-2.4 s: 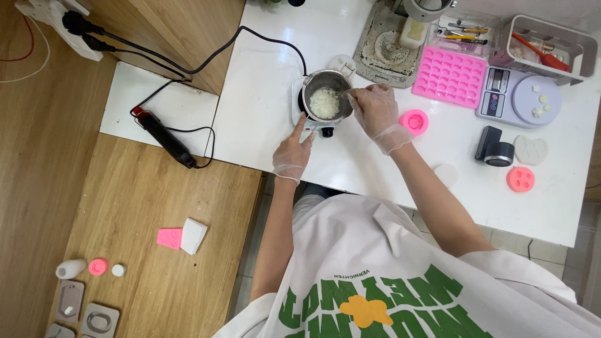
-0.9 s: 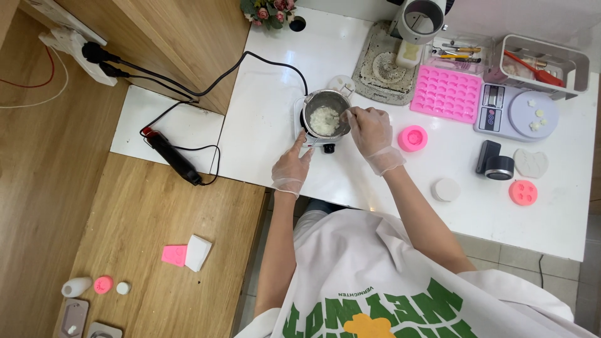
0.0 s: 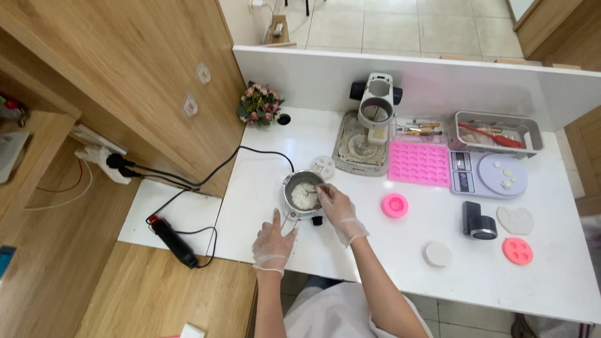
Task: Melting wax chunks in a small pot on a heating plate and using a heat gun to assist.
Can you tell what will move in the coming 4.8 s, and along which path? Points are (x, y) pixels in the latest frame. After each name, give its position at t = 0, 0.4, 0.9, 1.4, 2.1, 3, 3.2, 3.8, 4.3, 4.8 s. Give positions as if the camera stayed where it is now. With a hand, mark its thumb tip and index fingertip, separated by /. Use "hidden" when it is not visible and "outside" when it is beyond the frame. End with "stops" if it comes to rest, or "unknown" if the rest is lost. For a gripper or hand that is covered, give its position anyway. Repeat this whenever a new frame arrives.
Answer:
left hand: (295, 228)/(277, 212) (271, 148)/(265, 142) (263, 186)/(261, 169) (262, 192)/(250, 183) (241, 186)/(257, 175) (227, 201)/(243, 179) (239, 198)/(231, 206) (240, 192)/(237, 200) (229, 190)/(252, 166) (235, 187)/(247, 166)
right hand: (318, 190)/(318, 190) (319, 189)/(318, 185) (327, 182)/(324, 180) (325, 181)/(323, 179) (360, 158)/(371, 150) (390, 165)/(371, 156) (377, 172)/(384, 169) (383, 159)/(374, 163) (393, 160)/(363, 152) (293, 230)/(287, 209)

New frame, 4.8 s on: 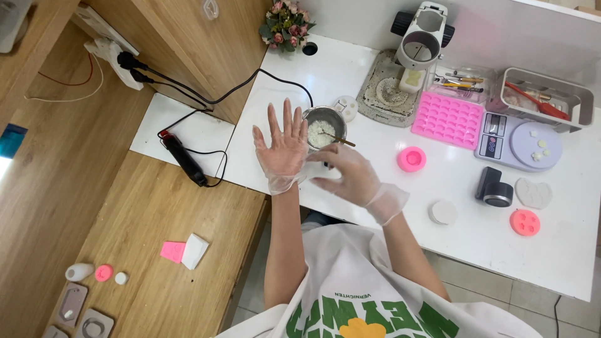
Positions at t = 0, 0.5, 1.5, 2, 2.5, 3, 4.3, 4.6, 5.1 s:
small steel melting pot with wire handle: (323, 129) (323, 129) (323, 129) (323, 129) (323, 129) (323, 129) (309, 131) stops
small gold metal spoon: (338, 138) (338, 138) (338, 138) (338, 138) (338, 138) (338, 138) (317, 123) stops
left hand: (254, 127)/(269, 105) (252, 128)/(267, 105) (298, 121)/(321, 107) (352, 185)/(350, 156) (366, 184)/(357, 176) (356, 200)/(352, 195) (294, 174)/(290, 156) stops
right hand: (312, 180)/(309, 157) (298, 206)/(301, 204) (408, 99)/(388, 79) (423, 101)/(411, 86) (410, 111)/(400, 94) (344, 135)/(361, 129) (328, 122)/(329, 128) (330, 119)/(328, 120) (321, 125)/(322, 127)

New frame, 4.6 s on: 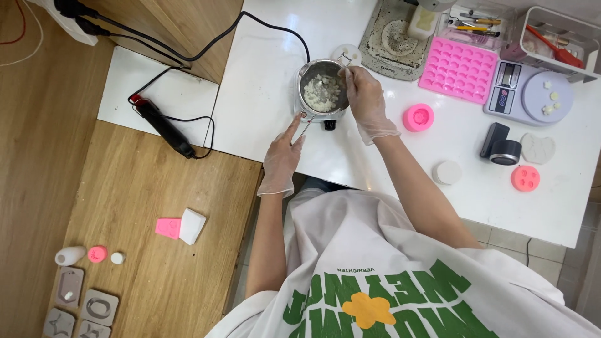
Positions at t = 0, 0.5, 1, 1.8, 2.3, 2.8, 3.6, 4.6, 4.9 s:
small gold metal spoon: (340, 83) (334, 84) (340, 84) (348, 88) (342, 88) (343, 88) (345, 102) (345, 84) (348, 83)
right hand: (345, 71)/(343, 72) (334, 78)/(334, 80) (344, 69)/(340, 72) (348, 79)/(351, 87) (339, 80)/(341, 80) (329, 80)/(333, 83) (334, 87)/(343, 97) (340, 77)/(337, 78) (344, 73)/(343, 75)

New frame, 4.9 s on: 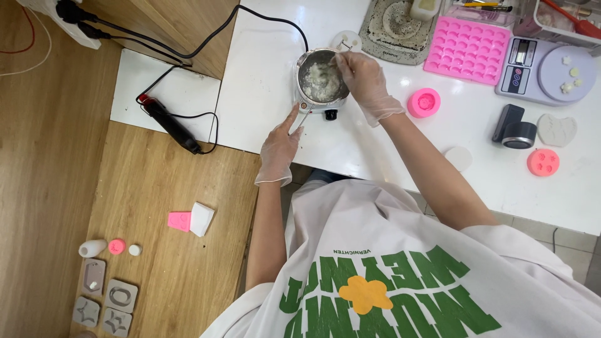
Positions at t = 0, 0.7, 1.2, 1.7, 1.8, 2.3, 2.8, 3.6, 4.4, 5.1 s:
right hand: (338, 59)/(338, 62) (337, 57)/(336, 68) (337, 57)/(342, 62) (330, 59)/(333, 66) (332, 56)/(339, 60) (331, 51)/(343, 62) (332, 47)/(342, 56) (331, 53)/(336, 56) (326, 58)/(334, 71) (328, 57)/(337, 64)

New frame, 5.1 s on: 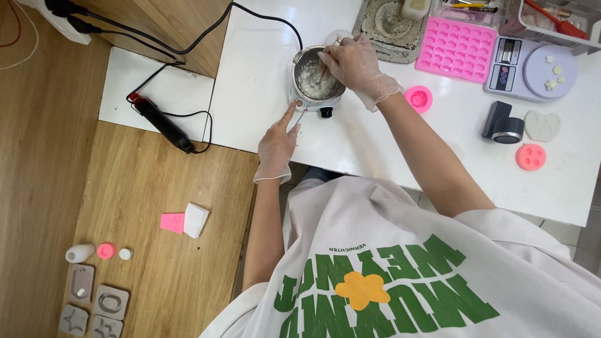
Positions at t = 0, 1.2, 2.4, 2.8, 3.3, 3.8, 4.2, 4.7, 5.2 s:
small gold metal spoon: (323, 69) (329, 59) (342, 75) (340, 72) (326, 68) (331, 63) (323, 66) (318, 72) (317, 81)
right hand: (321, 54)/(330, 61) (330, 57)/(335, 55) (346, 61)/(354, 70) (343, 65)/(351, 74) (328, 69)/(327, 67) (333, 57)/(331, 61) (322, 64)/(323, 63) (321, 67)/(322, 70) (317, 74)/(319, 81)

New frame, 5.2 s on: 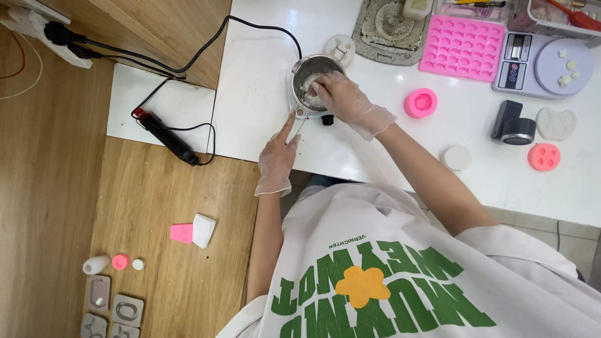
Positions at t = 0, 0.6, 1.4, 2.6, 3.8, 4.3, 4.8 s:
small steel melting pot with wire handle: (317, 83) (325, 84) (324, 82) (326, 89) stops
small gold metal spoon: (314, 91) (320, 92) (322, 96) (335, 100) (349, 98) (327, 102) (325, 103)
left hand: (298, 138)/(293, 112) (293, 130)/(294, 105) (292, 131)/(294, 107) (284, 125)/(292, 103) (285, 128)/(291, 105) stops
right hand: (313, 84)/(316, 90) (322, 84)/(323, 93) (328, 88)/(324, 99) (341, 93)/(338, 100) (359, 94)/(355, 102) (341, 101)/(337, 105) (336, 100)/(334, 105)

